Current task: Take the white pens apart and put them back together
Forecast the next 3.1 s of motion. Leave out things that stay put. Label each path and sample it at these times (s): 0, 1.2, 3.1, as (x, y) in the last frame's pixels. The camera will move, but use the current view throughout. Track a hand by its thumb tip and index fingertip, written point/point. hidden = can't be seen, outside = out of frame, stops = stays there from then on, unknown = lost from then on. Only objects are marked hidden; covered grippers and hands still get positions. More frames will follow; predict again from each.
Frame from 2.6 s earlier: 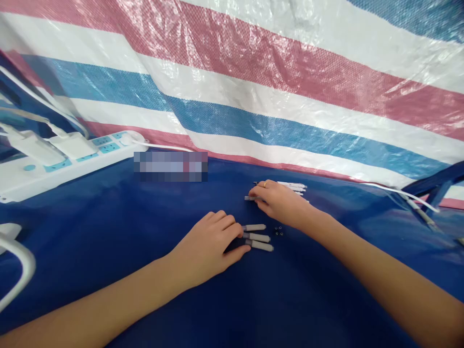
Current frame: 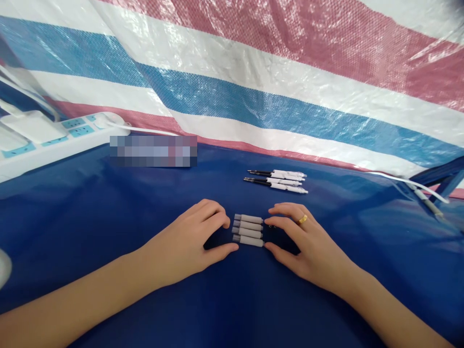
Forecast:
right hand: (272, 242)/(266, 226) (286, 219)/(279, 214) unknown

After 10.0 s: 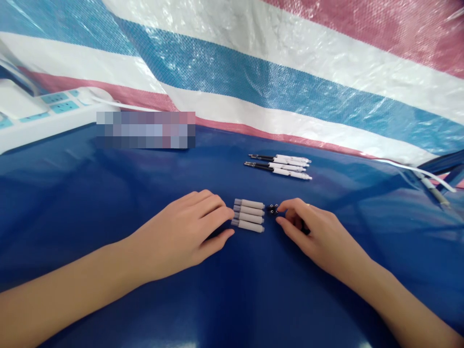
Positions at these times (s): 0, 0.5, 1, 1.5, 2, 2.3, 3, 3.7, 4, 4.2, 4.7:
grey pen grip section: (248, 225) (247, 228) (249, 240) (249, 240) (249, 243) (249, 243) (249, 240) stops
small metal pen tip: hidden hidden (277, 238) (270, 235) (267, 243) (266, 245) (267, 240) (268, 240) (268, 239) (264, 241) hidden
left hand: (229, 229)/(229, 224) (232, 238)/(237, 233) (237, 245)/(236, 243) (236, 243)/(240, 241) (238, 246)/(241, 240) (237, 249)/(242, 241) (238, 248)/(243, 240) (240, 249)/(243, 243) (240, 248)/(244, 242) (239, 248)/(242, 241) (237, 245)/(241, 240)
right hand: (283, 222)/(279, 216) (282, 221)/(278, 218) (288, 245)/(283, 245) (278, 240)/(271, 242) (274, 249)/(270, 250) (275, 248)/(267, 251) (268, 252)/(261, 238) (267, 251)/(264, 240) (267, 251)/(263, 241) (268, 247)/(264, 247) (265, 244)/(264, 244)

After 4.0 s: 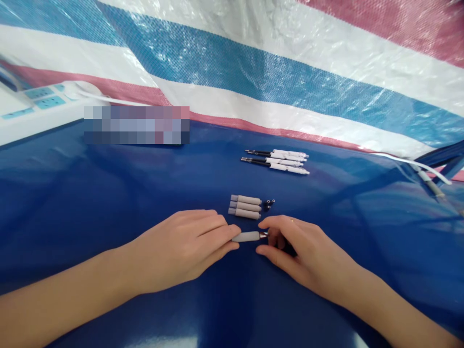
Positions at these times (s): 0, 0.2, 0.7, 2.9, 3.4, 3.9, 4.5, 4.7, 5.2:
grey pen grip section: (246, 237) (245, 237) (246, 234) (272, 226) (277, 186) stops
grey pen grip section: (245, 213) (245, 213) (245, 213) (245, 213) (245, 213) (245, 216) (241, 225) (238, 223) (248, 238)
small metal pen tip: (263, 235) (257, 237) hidden hidden hidden (291, 191) stops
small metal pen tip: (268, 207) (268, 207) (268, 207) (268, 207) (268, 207) (269, 212) (270, 219) (267, 225) (260, 241)
right hand: (263, 247)/(259, 237) (264, 243)/(260, 242) (261, 239)/(260, 239) (297, 241)/(282, 229) (292, 195)/(290, 192) (278, 221)/(266, 207) (275, 223)/(269, 222) (273, 230)/(270, 233) (271, 247)/(266, 251)

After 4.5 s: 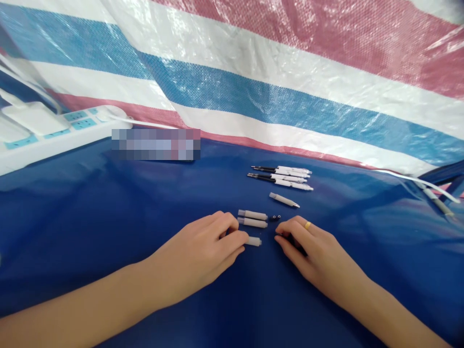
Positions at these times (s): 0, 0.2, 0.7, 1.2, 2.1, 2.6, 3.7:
grey pen grip section: (249, 240) (246, 237) (255, 253) (253, 251) (259, 257) stops
small metal pen tip: (277, 234) (274, 240) (268, 257) (269, 254) (274, 258) stops
left hand: (238, 243)/(243, 245) (239, 244)/(251, 234) (242, 253)/(250, 252) (243, 254)/(249, 250) (247, 264)/(254, 254) stops
right hand: (282, 238)/(275, 238) (280, 246)/(277, 249) (278, 263)/(274, 267) (281, 264)/(275, 268) (283, 266)/(276, 267) (274, 261)/(269, 252) (273, 267)/(267, 257)

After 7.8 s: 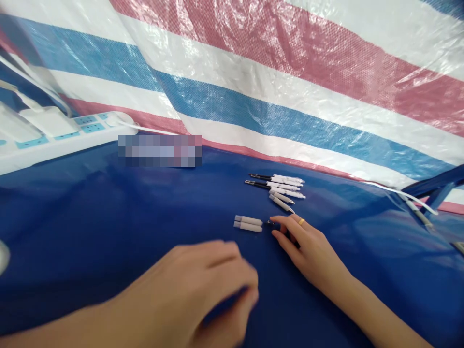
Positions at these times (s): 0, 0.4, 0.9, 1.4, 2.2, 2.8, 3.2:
grey pen grip section: (248, 226) (250, 227) (250, 239) (253, 242) (255, 244) (255, 238) (254, 235)
grey pen grip section: (249, 220) (249, 220) (249, 210) (248, 195) (248, 186) stops
small metal pen tip: hidden (277, 240) (268, 249) (270, 244) (270, 245) (271, 239) hidden
right hand: (279, 232)/(269, 221) (281, 243)/(276, 243) (277, 255)/(271, 255) (277, 252)/(272, 251) (278, 250)/(269, 248) (275, 245)/(267, 239) (268, 239)/(266, 249)

